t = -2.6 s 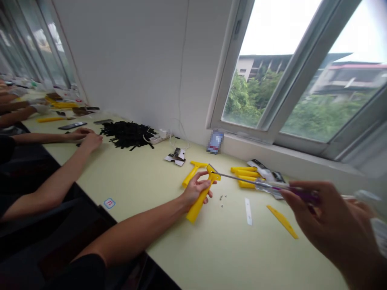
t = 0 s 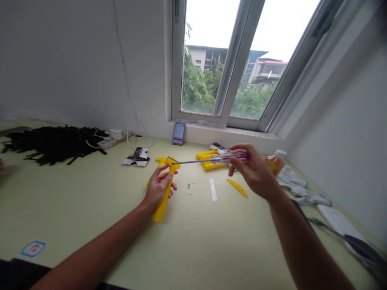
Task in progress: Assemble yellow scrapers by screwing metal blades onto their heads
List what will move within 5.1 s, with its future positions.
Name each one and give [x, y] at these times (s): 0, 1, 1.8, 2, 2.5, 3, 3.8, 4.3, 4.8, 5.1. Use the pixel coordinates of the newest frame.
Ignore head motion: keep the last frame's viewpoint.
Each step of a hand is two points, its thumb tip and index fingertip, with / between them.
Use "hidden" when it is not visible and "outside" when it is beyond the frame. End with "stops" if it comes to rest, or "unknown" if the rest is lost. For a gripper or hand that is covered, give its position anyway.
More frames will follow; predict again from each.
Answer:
yellow scraper: [166, 192] [159, 191] [193, 198] [204, 185] [222, 161] [272, 154] [215, 182] [221, 166] stops
purple-handled screwdriver: [219, 160] [235, 216] [215, 213] stops
black and white packaging card: [139, 155] [139, 155] [139, 155] [142, 152] [149, 143] [209, 144] [220, 163] [237, 159] stops
left hand: [174, 173]/[170, 166] [171, 172]/[171, 164] [178, 170]/[177, 164] [151, 150]/[142, 145] [148, 149]/[149, 137] [202, 160]/[212, 163] [212, 156]/[214, 146] unknown
right hand: [229, 157]/[230, 151] [243, 237]/[243, 220] [205, 190]/[205, 192] [218, 182]/[216, 184] [231, 161]/[228, 161] [267, 159]/[261, 149] [223, 170]/[216, 161] [238, 155]/[238, 155] [236, 163]/[240, 162] [234, 161]/[232, 157]

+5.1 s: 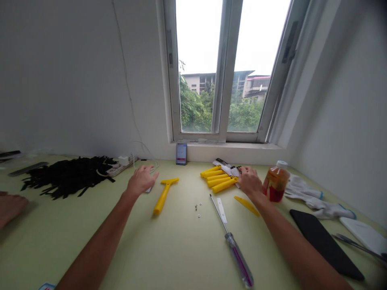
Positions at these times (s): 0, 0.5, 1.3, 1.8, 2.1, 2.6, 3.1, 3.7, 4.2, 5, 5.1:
yellow scraper: [163, 196] [163, 196] [163, 196] [176, 185] [185, 178] [215, 155] [257, 164] [242, 169] [243, 173] [210, 179] [206, 181]
black and white packaging card: [147, 187] [142, 189] [152, 177] [142, 179] [153, 177] [188, 154] [221, 179] [217, 180] [216, 178] [168, 181] [168, 181]
left hand: [157, 173]/[152, 168] [150, 189]/[143, 184] [159, 183]/[146, 172] [152, 179]/[137, 174] [160, 182]/[146, 172] [194, 165]/[175, 145] [228, 203]/[212, 165] [227, 198]/[210, 169] [228, 197]/[211, 165] [213, 193]/[213, 166] [212, 194]/[213, 169]
right hand: [239, 176]/[237, 172] [201, 200]/[198, 200] [177, 205]/[173, 202] unknown

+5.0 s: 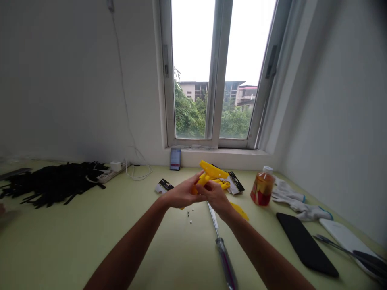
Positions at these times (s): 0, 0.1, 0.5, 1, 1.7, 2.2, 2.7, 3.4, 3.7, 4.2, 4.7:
yellow scraper: [200, 183] [197, 185] [181, 178] [181, 181] [187, 183] [184, 185] [170, 182] [183, 200] [181, 210] [176, 205] [167, 200]
flat metal blade: [214, 217] [214, 217] [214, 217] [213, 215] [246, 271] hidden hidden [207, 180] [205, 186] [195, 178] [184, 175]
left hand: [203, 196]/[204, 170] [202, 197]/[204, 173] [187, 183]/[189, 179] [188, 186]/[190, 181] [192, 190]/[194, 185] [190, 188]/[193, 182] [177, 168]/[177, 166] [200, 196]/[207, 187] [203, 194]/[207, 190] [193, 174]/[192, 180] [184, 171]/[182, 176]
right hand: [196, 183]/[194, 187] [194, 188]/[194, 194] [218, 209]/[213, 208] [216, 221]/[211, 210] outside unknown

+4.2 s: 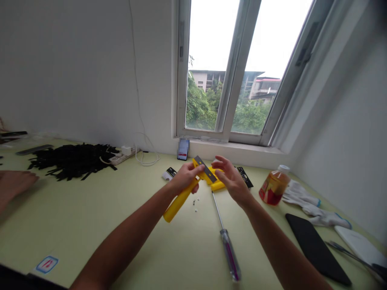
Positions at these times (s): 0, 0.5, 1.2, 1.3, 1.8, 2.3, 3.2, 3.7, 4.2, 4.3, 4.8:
yellow scraper: [185, 193] [176, 187] [181, 193] [182, 195] [189, 202] [189, 204] [193, 203] [193, 203] [179, 188] stops
flat metal blade: [206, 169] [193, 165] [198, 172] [199, 175] [206, 182] [207, 185] [207, 180] [208, 177] [198, 169] [193, 167] [196, 168]
curved yellow clamp plate: [244, 206] [244, 206] [238, 182] [239, 174] [215, 174] [212, 176] [209, 184] [208, 182] [196, 172] stops
left hand: [205, 166]/[202, 171] [194, 162]/[191, 167] [197, 167]/[195, 175] [199, 170]/[196, 177] [209, 185]/[205, 185] [211, 185]/[206, 189] [208, 183]/[207, 187] [210, 181]/[207, 184] [199, 171]/[194, 174] [195, 168]/[189, 170] [197, 173]/[193, 174]
right hand: [215, 172]/[212, 161] [204, 198]/[201, 195] [235, 183]/[235, 182] [234, 178]/[233, 174] [218, 178]/[218, 178] [217, 179]/[213, 174] [210, 184]/[208, 183] [209, 181]/[211, 176] [206, 186]/[204, 189] [202, 194]/[200, 196] [201, 198]/[199, 198]

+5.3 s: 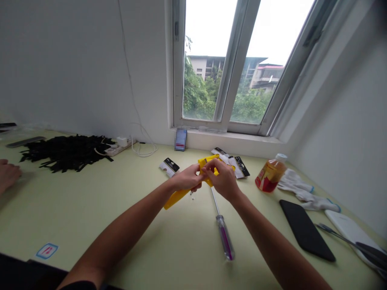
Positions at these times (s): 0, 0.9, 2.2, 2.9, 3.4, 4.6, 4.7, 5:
yellow scraper: [184, 189] [189, 189] [190, 179] [188, 177] [178, 166] [189, 178] stops
flat metal blade: hidden hidden [217, 181] [214, 174] [202, 161] [203, 153] stops
curved yellow clamp plate: [205, 172] [209, 180] [212, 180] [209, 176] [199, 161] [201, 157] stops
left hand: [212, 173]/[206, 177] [215, 180]/[209, 183] [209, 182]/[214, 171] [203, 179]/[211, 167] [192, 166]/[198, 156] [208, 165]/[203, 170] stops
right hand: [206, 168]/[208, 171] [207, 174]/[205, 164] [211, 167]/[210, 168] [215, 161]/[211, 163] [196, 191]/[189, 190] [212, 164]/[213, 164] [213, 163]/[213, 165] [213, 163]/[217, 156]

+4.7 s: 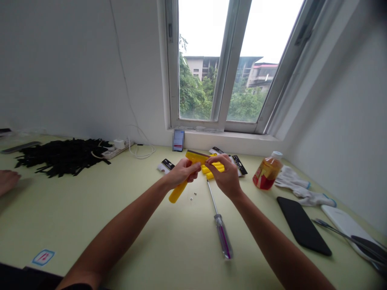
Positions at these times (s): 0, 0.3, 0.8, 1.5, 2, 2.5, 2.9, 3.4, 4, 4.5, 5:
yellow scraper: [184, 179] [185, 179] [187, 185] [180, 180] [175, 173] [176, 173] [176, 175] [176, 171] [176, 165] [176, 171] [175, 171]
purple-handled screwdriver: [218, 217] [218, 217] [218, 217] [218, 217] [223, 209] [227, 177] [228, 177] [230, 177] [230, 175] [230, 166] [222, 156]
flat metal blade: [198, 153] [200, 155] [200, 157] [188, 154] hidden hidden hidden [183, 146] hidden hidden hidden
curved yellow clamp plate: [197, 158] [198, 159] [199, 161] [187, 157] [179, 151] [180, 151] [183, 152] [183, 150] [184, 150] [182, 149] [178, 149]
left hand: [204, 165]/[199, 170] [204, 165]/[199, 171] [206, 167]/[200, 172] [194, 162]/[190, 164] [185, 154]/[181, 156] [187, 155]/[182, 158] [189, 156]/[185, 158] [190, 154]/[185, 160] [188, 155]/[184, 162] [188, 155]/[183, 162] [186, 154]/[181, 160]
right hand: [209, 163]/[209, 164] [209, 163]/[212, 155] [206, 165]/[210, 156] [211, 194]/[212, 180] [222, 209]/[226, 213] [222, 175]/[216, 176] [222, 173]/[219, 178] [226, 170]/[226, 181] [228, 174]/[222, 170] [238, 162]/[243, 160] [237, 160]/[234, 152]

